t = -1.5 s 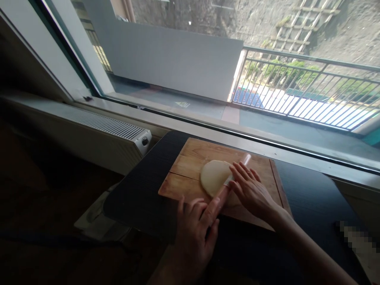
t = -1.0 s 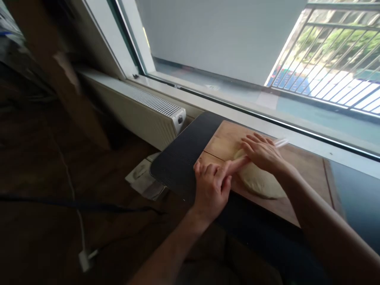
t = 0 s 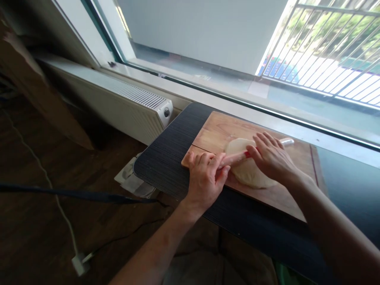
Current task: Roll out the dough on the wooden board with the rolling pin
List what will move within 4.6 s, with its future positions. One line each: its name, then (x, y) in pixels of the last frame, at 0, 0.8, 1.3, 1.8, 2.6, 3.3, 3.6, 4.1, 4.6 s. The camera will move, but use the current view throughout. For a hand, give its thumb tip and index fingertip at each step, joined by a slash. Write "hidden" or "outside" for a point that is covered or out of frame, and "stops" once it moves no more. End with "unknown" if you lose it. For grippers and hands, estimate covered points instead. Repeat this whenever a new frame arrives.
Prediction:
wooden rolling pin: (249, 154) (239, 145) (251, 153) (259, 158) (258, 152) (250, 141) (258, 153) (243, 140) (250, 150)
left hand: (227, 168)/(225, 154) (221, 167)/(218, 155) (225, 160)/(225, 145) (230, 153)/(230, 140) (233, 148)/(230, 137) (224, 150)/(225, 137) (231, 160)/(233, 147) (229, 161)/(227, 148) (232, 176)/(234, 160)
right hand: (249, 146)/(250, 139) (229, 125)/(228, 129) (250, 150)/(255, 140) (259, 171)/(267, 152) (262, 140)/(261, 136) (250, 118)/(248, 121) (256, 143)/(251, 135) (232, 112)/(229, 116) (245, 134)/(239, 133)

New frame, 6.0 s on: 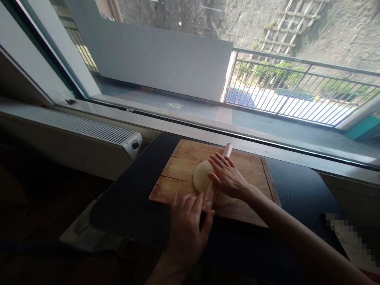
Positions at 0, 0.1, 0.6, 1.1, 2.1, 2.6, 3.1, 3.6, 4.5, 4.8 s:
wooden rolling pin: (218, 175) (207, 170) (230, 180) (206, 173) (207, 175) (209, 171) (192, 182) (211, 165) (202, 185) (202, 173)
left hand: (211, 212)/(207, 194) (200, 206)/(195, 191) (223, 217)/(222, 195) (197, 216)/(196, 202) (223, 162)/(221, 158) (226, 161)/(225, 161) (194, 177)/(197, 166) (208, 163)/(209, 161) (202, 185)/(203, 170) (207, 163)/(205, 159)
right hand: (209, 174)/(208, 160) (187, 164)/(189, 153) (231, 182)/(229, 166) (190, 168)/(193, 157) (216, 223)/(201, 201) (226, 210)/(220, 190) (213, 215)/(200, 210) (237, 182)/(232, 172) (227, 198)/(227, 180) (222, 170)/(225, 164)

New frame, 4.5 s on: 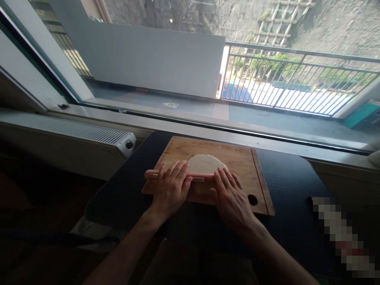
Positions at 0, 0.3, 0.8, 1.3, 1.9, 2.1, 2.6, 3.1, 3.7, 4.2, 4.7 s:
wooden rolling pin: (190, 177) (191, 166) (190, 170) (188, 185) (190, 185) (192, 175) (189, 185) (191, 182) (191, 186) (194, 172) (195, 170)
left hand: (190, 177)/(191, 164) (194, 157)/(194, 153) (193, 166)/(192, 156) (187, 197)/(190, 177) (189, 203)/(192, 181) (196, 183)/(196, 165) (187, 208)/(190, 184) (192, 199)/(193, 177) (194, 208)/(193, 183) (202, 177)/(198, 159) (201, 172)/(199, 157)
right hand: (213, 187)/(214, 171) (209, 162)/(213, 156) (210, 170)/(215, 160) (216, 208)/(216, 186) (217, 211)/(217, 188) (216, 185)/(218, 170) (218, 213)/(219, 188) (219, 203)/(220, 182) (218, 212)/(221, 189) (218, 177)/(222, 162) (220, 174)/(223, 160)

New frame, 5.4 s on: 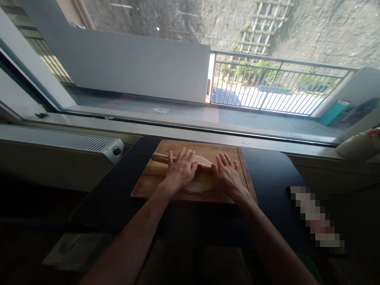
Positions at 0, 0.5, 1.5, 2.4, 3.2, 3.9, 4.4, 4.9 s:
wooden rolling pin: (191, 165) (197, 167) (198, 164) (191, 161) (181, 168) (181, 175) (180, 179) (188, 182)
left hand: (196, 164)/(195, 153) (205, 167)/(206, 157) (207, 162)/(206, 157) (189, 160)/(188, 151) (173, 184)/(175, 169) (178, 210)/(177, 186) (176, 216)/(178, 192) (181, 220)/(185, 196)
right hand: (214, 167)/(216, 158) (215, 187)/(218, 172) (217, 180)/(215, 167) (209, 155)/(211, 150) (182, 141)/(185, 139) (175, 149)/(176, 143) (173, 151)/(174, 147) (190, 154)/(189, 151)

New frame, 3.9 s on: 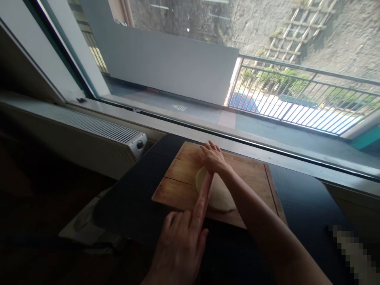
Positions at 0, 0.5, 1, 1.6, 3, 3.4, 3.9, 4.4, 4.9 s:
wooden rolling pin: (206, 186) (204, 190) (214, 196) (221, 197) (223, 198) (219, 194) (239, 186) (228, 186) (219, 187)
left hand: (203, 230)/(207, 201) (201, 237)/(207, 208) (207, 243)/(215, 215) (214, 248)/(225, 224) (219, 263)/(235, 238) (185, 212)/(191, 197) (250, 172)/(246, 167) (229, 169)/(225, 164) (217, 177)/(215, 165)
right hand: (200, 154)/(201, 147) (198, 156)/(198, 151) (217, 163)/(214, 158) (224, 170)/(222, 162) (216, 175)/(216, 163) (204, 180)/(206, 160) (245, 224)/(245, 199) (244, 212)/(242, 192) (224, 230)/(221, 203)

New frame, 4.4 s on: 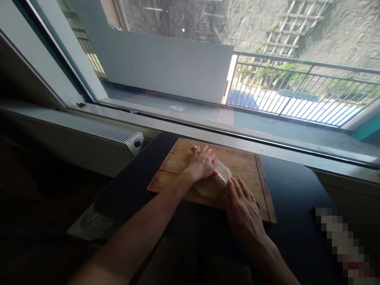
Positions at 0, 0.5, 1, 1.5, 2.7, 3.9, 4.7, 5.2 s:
wooden rolling pin: (216, 175) (206, 176) (217, 166) (207, 166) (199, 184) (199, 177) (201, 181) (200, 185)
left hand: (216, 159)/(214, 156) (205, 167)/(203, 157) (226, 153)/(222, 151) (211, 157)/(207, 149) (195, 189)/(197, 175) (189, 180)/(192, 168) (182, 202)/(187, 183) (183, 210)/(188, 189)
right hand: (229, 196)/(228, 180) (209, 212)/(207, 189) (228, 177)/(234, 168) (221, 171)/(227, 159) (223, 202)/(225, 181) (223, 182)/(226, 167) (214, 170)/(219, 158) (209, 168)/(212, 159)

